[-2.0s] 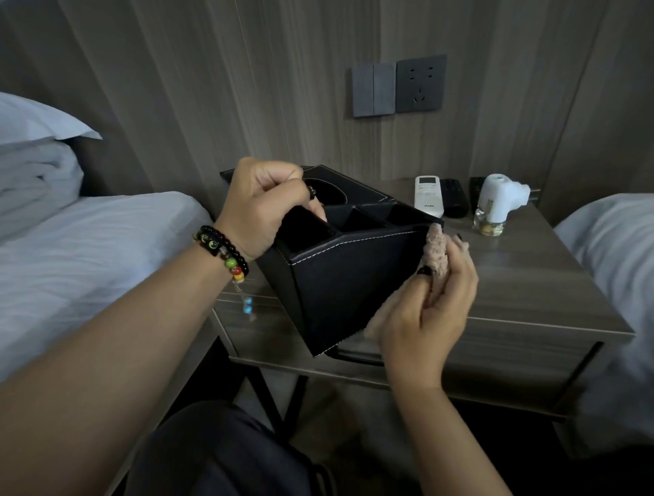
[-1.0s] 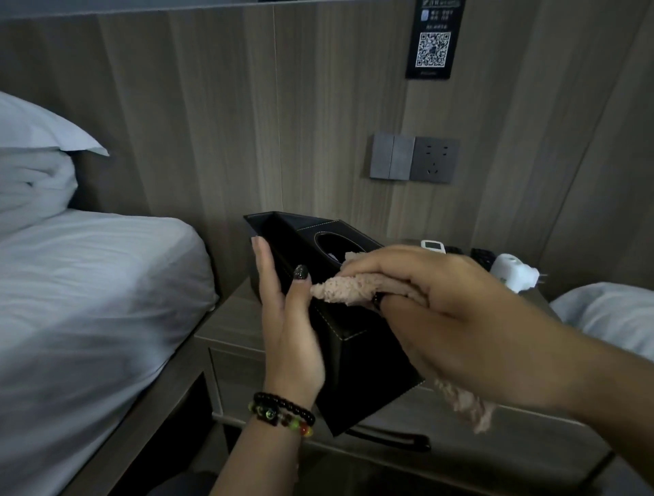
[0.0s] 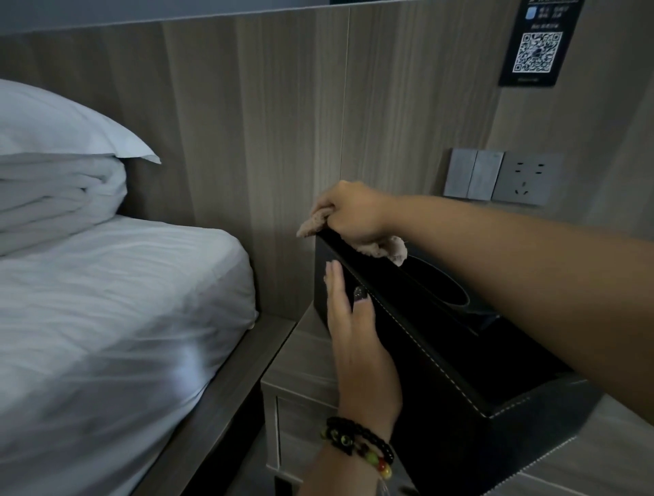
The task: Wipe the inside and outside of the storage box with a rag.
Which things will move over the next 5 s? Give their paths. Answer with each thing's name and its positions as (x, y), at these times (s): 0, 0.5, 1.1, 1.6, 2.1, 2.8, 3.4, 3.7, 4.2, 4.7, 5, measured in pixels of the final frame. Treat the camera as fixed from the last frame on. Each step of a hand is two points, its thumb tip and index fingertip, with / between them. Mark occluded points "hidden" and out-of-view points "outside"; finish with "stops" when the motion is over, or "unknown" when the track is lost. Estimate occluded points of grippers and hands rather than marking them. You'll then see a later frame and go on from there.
black leather storage box: (445, 353) (446, 353) (469, 363) (451, 355) (476, 361) (494, 385) (559, 471) (495, 385) (472, 359) (479, 361) (482, 361)
pinkish beige rag: (358, 237) (346, 286) (581, 313) (464, 305) (594, 326) (629, 403) outside (467, 343) (434, 301) (430, 327) (466, 346)
left hand: (368, 292)/(342, 256) (339, 312)/(294, 283) (448, 319)/(352, 257) (407, 314)/(356, 262) (417, 327)/(366, 265) outside/(649, 447) outside (385, 380)/(365, 424) (402, 349)/(399, 397) (405, 346)/(400, 390) (409, 348)/(404, 391)
right hand: (335, 215)/(313, 222) (370, 269)/(326, 279) (612, 315)/(512, 294) (478, 300)/(418, 284) (595, 292)/(536, 267) (631, 396)/(623, 349) outside (458, 346)/(425, 319) (434, 296)/(407, 292) (452, 332)/(424, 329) (534, 381)/(468, 336)

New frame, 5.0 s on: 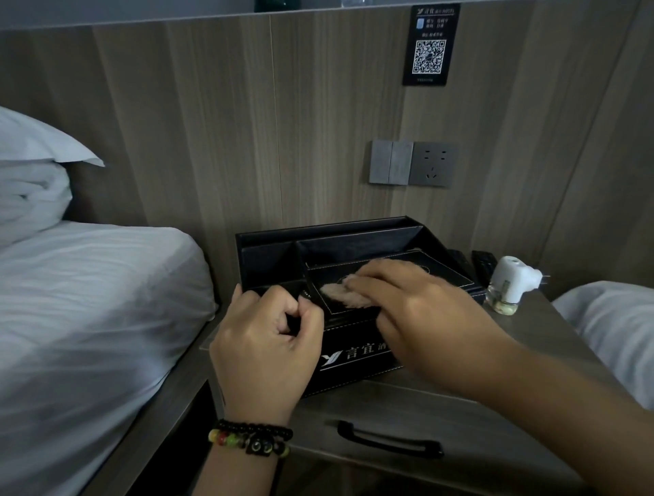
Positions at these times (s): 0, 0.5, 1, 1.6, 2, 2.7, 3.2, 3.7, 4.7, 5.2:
pinkish beige rag: (345, 294) (430, 267) (360, 257) (346, 297) (430, 272) (463, 273) (358, 300) (373, 315) (329, 301) (274, 328)
left hand: (300, 298)/(295, 330) (300, 300)/(296, 331) (296, 301)/(293, 336) (293, 301)/(289, 333) (294, 300)/(290, 337) (295, 301)/(292, 335) (296, 301)/(290, 338) (297, 301)/(294, 335) (294, 300)/(293, 329) (250, 305)/(245, 275)
right hand: (384, 310)/(353, 288) (440, 261)/(414, 249) (360, 250)/(356, 253) (366, 300)/(327, 298) (447, 272)/(417, 269) (480, 284)/(446, 260) (380, 335)/(361, 295) (368, 355)/(374, 328) (358, 311)/(324, 282) (290, 354)/(260, 319)

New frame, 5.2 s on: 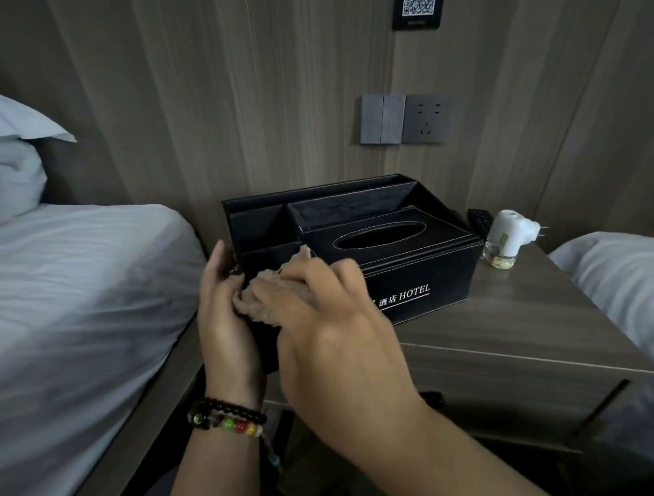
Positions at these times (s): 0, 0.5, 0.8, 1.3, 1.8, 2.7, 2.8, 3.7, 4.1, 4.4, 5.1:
black leather storage box: (349, 261) (342, 264) (342, 264) (343, 264) (343, 262) (339, 259) (341, 260) (335, 261) (336, 260) (334, 259) (345, 262)
pinkish beige rag: (271, 289) (417, 247) (444, 230) (346, 220) (314, 225) (261, 240) (261, 241) (268, 248) (272, 226) (306, 225) (401, 240)
left hand: (244, 272)/(236, 241) (266, 283)/(240, 234) (268, 286)/(241, 234) (270, 284)/(242, 232) (268, 285)/(240, 234) (271, 286)/(239, 236) (273, 282)/(240, 236) (279, 281)/(242, 240) (274, 286)/(241, 239) (276, 287)/(242, 245) (265, 282)/(243, 248)
right hand: (289, 313)/(255, 282) (446, 258)/(409, 225) (463, 230)/(431, 215) (352, 212)/(346, 201) (317, 218)/(294, 217) (262, 239)/(237, 239) (262, 243)/(235, 242) (297, 254)/(285, 264) (241, 194)/(208, 199) (261, 192)/(250, 195) (413, 243)/(380, 228)

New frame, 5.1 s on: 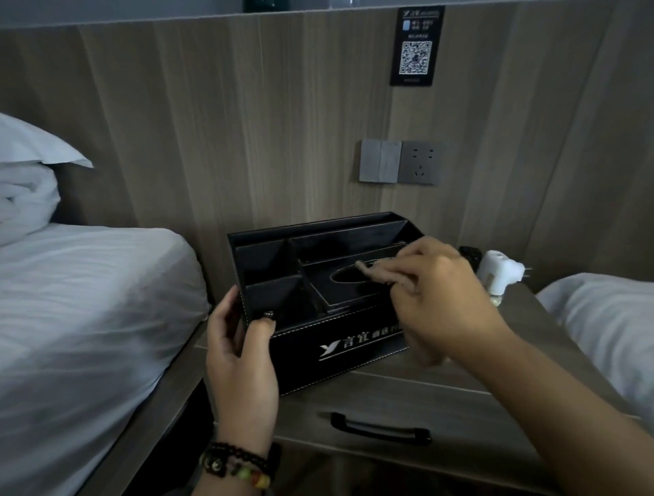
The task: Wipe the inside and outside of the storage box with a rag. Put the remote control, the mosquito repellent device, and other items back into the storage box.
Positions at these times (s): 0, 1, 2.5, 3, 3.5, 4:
black leather storage box: (337, 297) (338, 296) (315, 249) (313, 245) (315, 252) (321, 257)
pinkish beige rag: (390, 278) (523, 287) hidden hidden hidden (548, 397)
left hand: (261, 314)/(243, 280) (385, 366)/(368, 294) (314, 259)/(299, 222) (311, 266)/(296, 222) (316, 269)/(300, 224) (335, 283)/(313, 224)
right hand: (401, 282)/(372, 266) (518, 284)/(500, 268) (330, 253)/(320, 223) (332, 258)/(321, 224) (333, 259)/(332, 222) (472, 312)/(464, 276)

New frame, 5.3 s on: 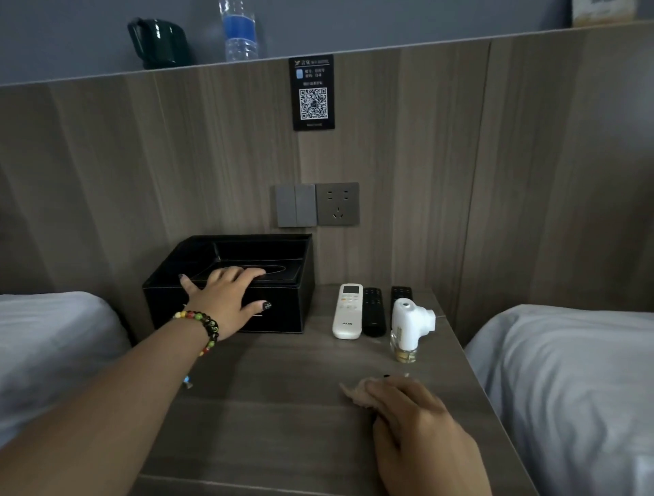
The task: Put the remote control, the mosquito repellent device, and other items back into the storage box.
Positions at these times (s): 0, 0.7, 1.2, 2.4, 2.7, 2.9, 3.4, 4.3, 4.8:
pinkish beige rag: (366, 394) (367, 398) (408, 399) stops
white remote control: (348, 311) (348, 311) (353, 310) (228, 340) (184, 293) (184, 258) (175, 202) (202, 235) (204, 243)
left hand: (266, 296)/(262, 267) (259, 298)/(258, 270) (357, 323)/(348, 317) (218, 396)/(240, 356) (180, 331)/(190, 308) (174, 296)/(177, 275) (153, 276)/(140, 259) (200, 302)/(178, 268) (212, 302)/(182, 264)
right hand: (373, 434)/(350, 386) (369, 441)/(354, 398) (413, 418)/(380, 374) (248, 287)/(254, 242) (193, 249)/(198, 215) (187, 218)/(186, 198) (179, 178)/(168, 157) (204, 218)/(197, 201) (204, 232)/(206, 212)

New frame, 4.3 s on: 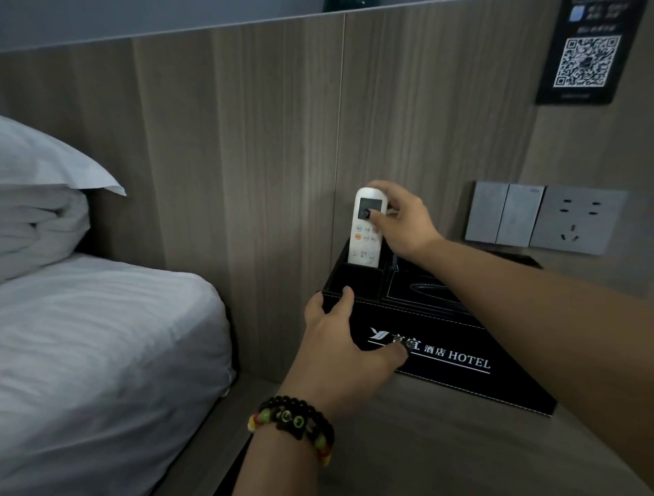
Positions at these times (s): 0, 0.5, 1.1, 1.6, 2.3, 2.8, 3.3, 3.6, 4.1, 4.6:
black remote control: outside outside outside (650, 404) (640, 343) outside (414, 299) (375, 292) (390, 196) (359, 242)
left hand: (409, 346)/(348, 279) (418, 347)/(356, 274) (616, 394)/(542, 275) (594, 393)/(563, 316) (593, 377)/(588, 312) outside/(638, 323) (390, 343)/(407, 332) (356, 324)/(365, 311) (353, 335)/(330, 310) (357, 338)/(337, 310)
right hand: (371, 213)/(366, 189) (368, 231)/(370, 205) outside (625, 360)/(640, 352) (635, 331)/(619, 282) (653, 282)/outside (436, 255)/(445, 205) (411, 237)/(400, 215) (411, 156)/(409, 135) (365, 213)/(363, 195)

